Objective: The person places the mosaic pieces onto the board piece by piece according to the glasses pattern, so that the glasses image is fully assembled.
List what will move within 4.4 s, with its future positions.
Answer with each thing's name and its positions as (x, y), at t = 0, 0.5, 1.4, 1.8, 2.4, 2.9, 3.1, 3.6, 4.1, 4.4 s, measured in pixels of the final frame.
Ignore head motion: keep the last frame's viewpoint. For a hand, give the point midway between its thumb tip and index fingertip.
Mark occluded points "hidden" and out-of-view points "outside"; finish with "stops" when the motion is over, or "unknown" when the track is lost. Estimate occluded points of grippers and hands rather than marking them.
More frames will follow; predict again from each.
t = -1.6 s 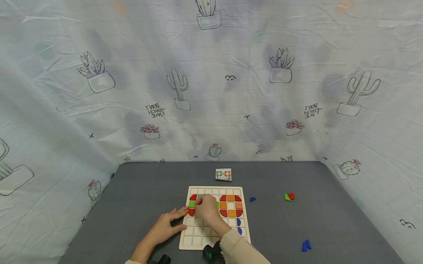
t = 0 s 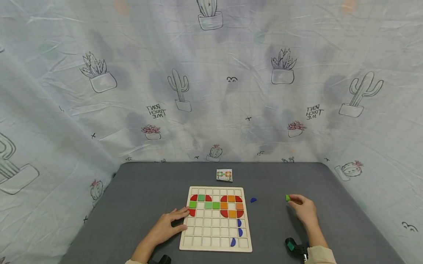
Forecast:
green square piece: (288, 198) (289, 198) (287, 198) (269, 197) (230, 204) (203, 208) (200, 211) stops
right hand: (289, 201) (292, 200) (286, 200) (267, 198) (226, 205) (199, 209) (196, 212) (195, 214) (196, 211) (213, 204)

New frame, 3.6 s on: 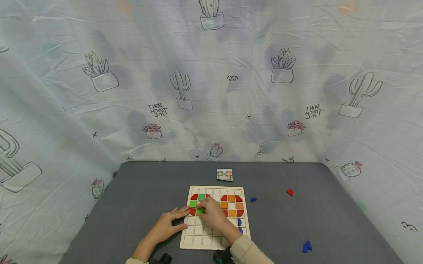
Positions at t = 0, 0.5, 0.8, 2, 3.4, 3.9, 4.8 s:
red quarter-circle piece: (290, 192) (290, 192) (290, 192) (289, 191) (258, 197) (224, 206) (207, 212)
right hand: (196, 213) (197, 210) (214, 202) (291, 190) (258, 196) (225, 207) (207, 211)

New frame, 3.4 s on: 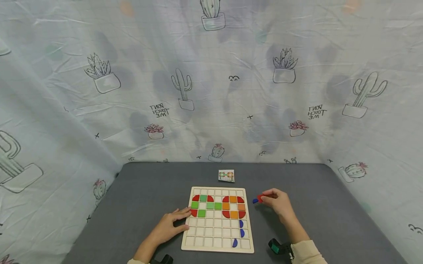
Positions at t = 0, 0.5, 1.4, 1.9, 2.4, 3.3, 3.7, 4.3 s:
red quarter-circle piece: (260, 199) (226, 208) (209, 213) stops
right hand: (260, 198) (227, 209) (208, 213) (208, 213) (214, 209) (257, 201) (257, 201) (253, 201)

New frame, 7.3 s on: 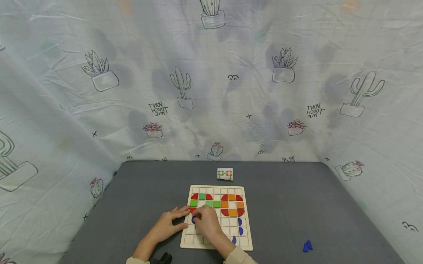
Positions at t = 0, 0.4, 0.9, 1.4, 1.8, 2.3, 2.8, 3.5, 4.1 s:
blue semicircle piece: (309, 244) (309, 244) (309, 244) (309, 244) (309, 244) (309, 243) (310, 241) (260, 230) (204, 227)
right hand: (191, 219) (202, 211) (243, 211) (288, 228) (308, 242) (306, 246) (308, 243) (259, 230) (201, 227)

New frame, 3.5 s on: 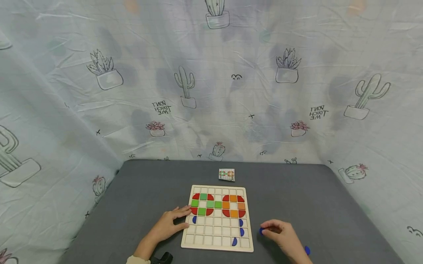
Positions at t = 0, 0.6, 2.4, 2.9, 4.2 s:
blue semicircle piece: (261, 231) (205, 227) (193, 229) stops
right hand: (260, 231) (202, 227) (247, 219) (290, 237) (303, 255)

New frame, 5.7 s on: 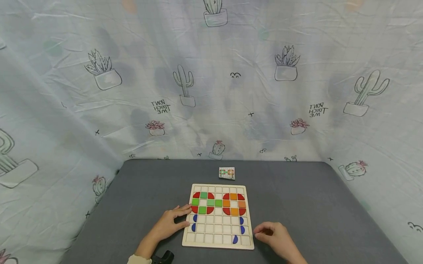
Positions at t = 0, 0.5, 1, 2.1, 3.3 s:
right hand: (253, 237) (227, 229) (200, 235) (192, 237) (226, 216)

